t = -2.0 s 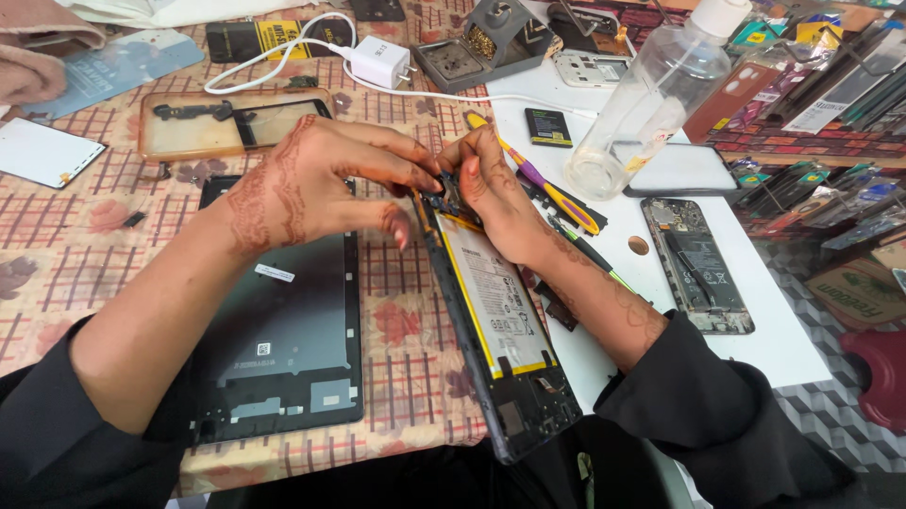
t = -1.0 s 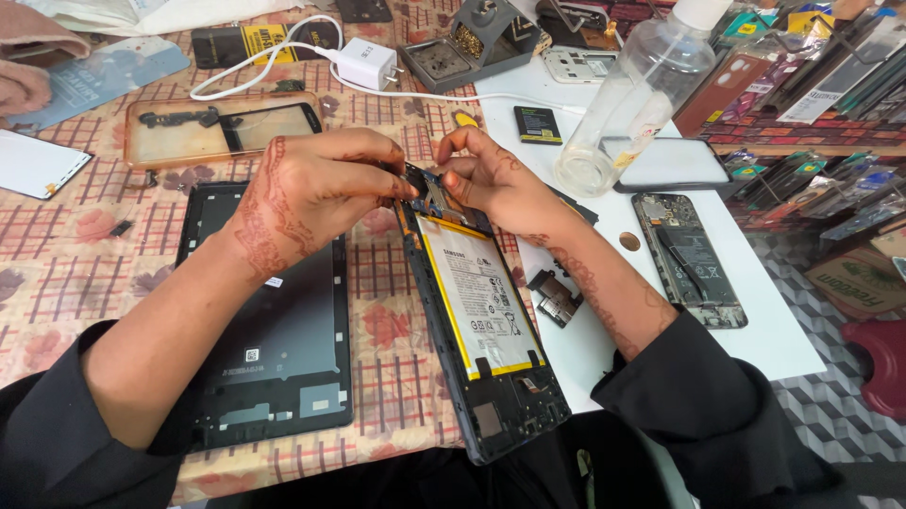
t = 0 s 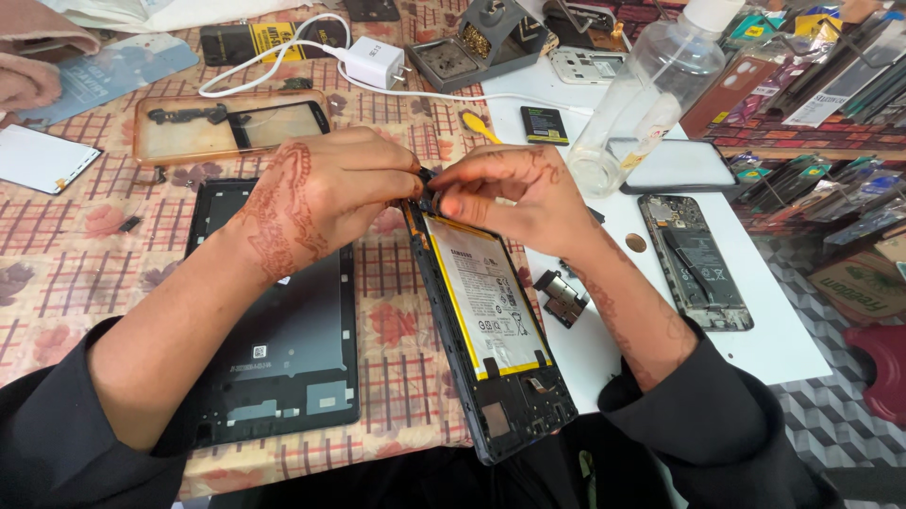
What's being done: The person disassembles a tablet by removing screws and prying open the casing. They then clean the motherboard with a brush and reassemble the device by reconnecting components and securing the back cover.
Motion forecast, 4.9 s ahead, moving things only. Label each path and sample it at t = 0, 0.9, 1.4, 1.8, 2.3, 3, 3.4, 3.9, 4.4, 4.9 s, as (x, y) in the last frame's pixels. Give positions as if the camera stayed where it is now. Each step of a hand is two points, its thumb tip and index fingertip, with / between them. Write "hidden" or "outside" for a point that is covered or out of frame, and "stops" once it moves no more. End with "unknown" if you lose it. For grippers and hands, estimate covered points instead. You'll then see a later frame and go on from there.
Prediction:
left hand: (389, 222)/(409, 188) (387, 220)/(408, 188) (387, 206)/(409, 186) (388, 202)/(409, 187) (385, 221)/(407, 190) (391, 228)/(411, 200) (382, 222)/(398, 199) (383, 215)/(399, 195) (393, 221)/(410, 195) (377, 211)/(398, 191)
right hand: (450, 208)/(439, 186) (443, 226)/(435, 203) (451, 215)/(438, 202) (450, 220)/(436, 208) (445, 219)/(434, 210) (439, 227)/(433, 215) (460, 222)/(430, 213) (439, 228)/(429, 213) (451, 222)/(433, 209) (433, 232)/(416, 214)

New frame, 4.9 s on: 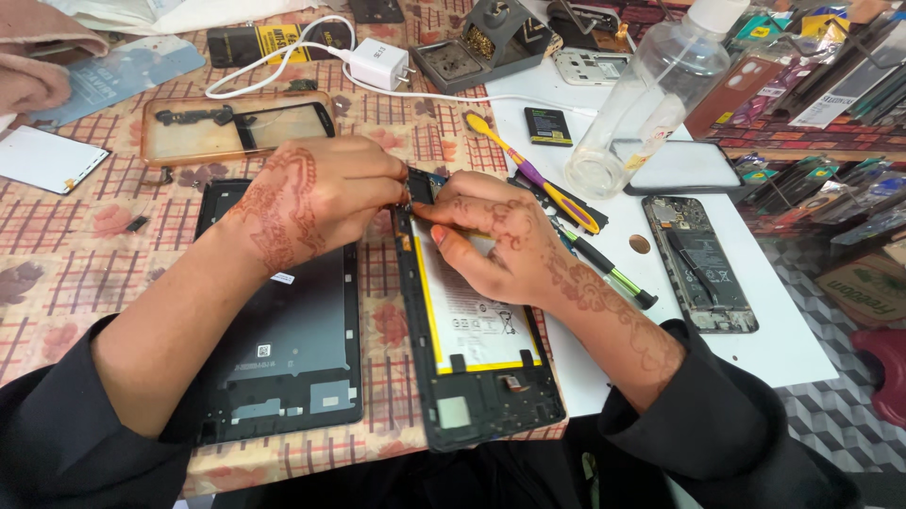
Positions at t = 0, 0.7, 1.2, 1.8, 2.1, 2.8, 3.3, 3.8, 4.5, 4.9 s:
small black and silver board shield: (560, 307) (560, 307) (560, 307) (552, 298) (565, 293) (450, 210) (431, 173) (416, 193) (417, 172) (425, 169)
left hand: (382, 212)/(403, 192) (369, 226)/(387, 225) (395, 233)/(398, 214) (378, 252)/(399, 241) (383, 255)/(393, 236) (408, 224)/(415, 202) (397, 180)/(401, 167) (375, 189)/(401, 155) (385, 183)/(395, 153) (393, 173)/(395, 146)
right hand: (437, 233)/(420, 216) (440, 232)/(423, 230) (472, 153)/(454, 147) (569, 320)/(526, 274) (556, 304)/(551, 271) (483, 198)/(480, 180) (460, 188)/(450, 154) (455, 209)/(446, 191) (450, 201)/(446, 156) (444, 207)/(443, 163)

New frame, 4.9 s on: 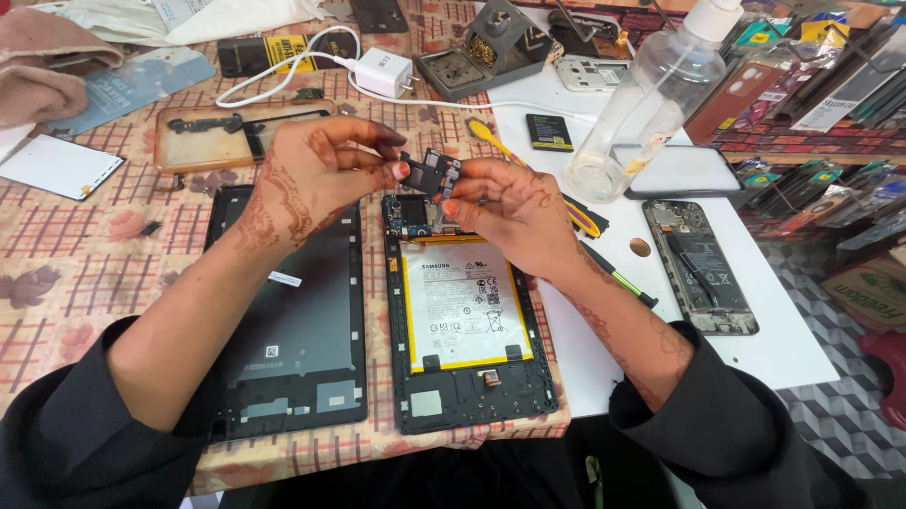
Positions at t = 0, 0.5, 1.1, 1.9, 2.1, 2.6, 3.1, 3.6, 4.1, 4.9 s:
small black and silver board shield: (429, 174) (420, 194) (413, 212) (413, 213) (414, 215) (415, 216) (407, 214) (410, 214) stops
left hand: (397, 177)/(399, 150) (394, 194)/(403, 166) (393, 205)/(395, 186) (400, 210)/(395, 189) (398, 211)/(394, 189) (406, 210)/(408, 180) (382, 204)/(395, 187) (384, 214)/(398, 192) (406, 234)/(388, 195) (414, 234)/(452, 221)
right hand: (447, 210)/(447, 168) (442, 230)/(428, 207) (463, 203)/(453, 190) (461, 224)/(452, 213) (458, 224)/(450, 214) (460, 218)/(451, 208) (421, 257)/(400, 229) (418, 268)/(404, 236) (522, 166)/(530, 158) (563, 225)/(578, 220)

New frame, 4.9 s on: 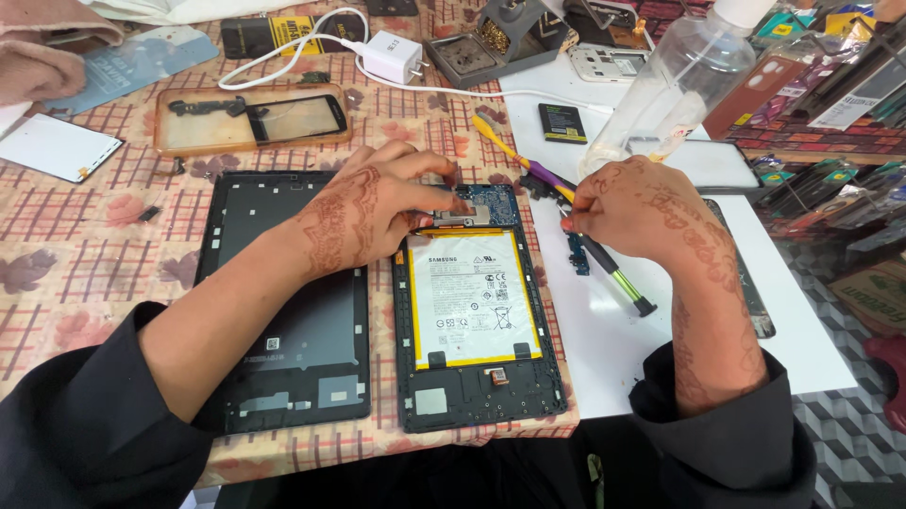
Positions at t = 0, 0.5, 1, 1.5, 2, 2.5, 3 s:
green and black screwdriver: (607, 264) (570, 184) (525, 133) (550, 137) (505, 164) (448, 202) (442, 205)
black tablet back cover: (283, 300) (283, 300) (283, 300) (283, 300) (293, 296) (316, 297) (314, 296)
left hand: (418, 226)/(456, 213) (408, 233)/(450, 227) (405, 234)/(467, 216) (267, 169)/(277, 137) (299, 161)/(307, 153) (317, 168)/(317, 156) (320, 170)/(318, 156)
right hand: (569, 220)/(584, 215) (571, 131)/(571, 127) (545, 158)/(516, 132) (511, 157)/(493, 173) (510, 159)/(486, 149) (446, 216)/(450, 201) (441, 220)/(443, 206)

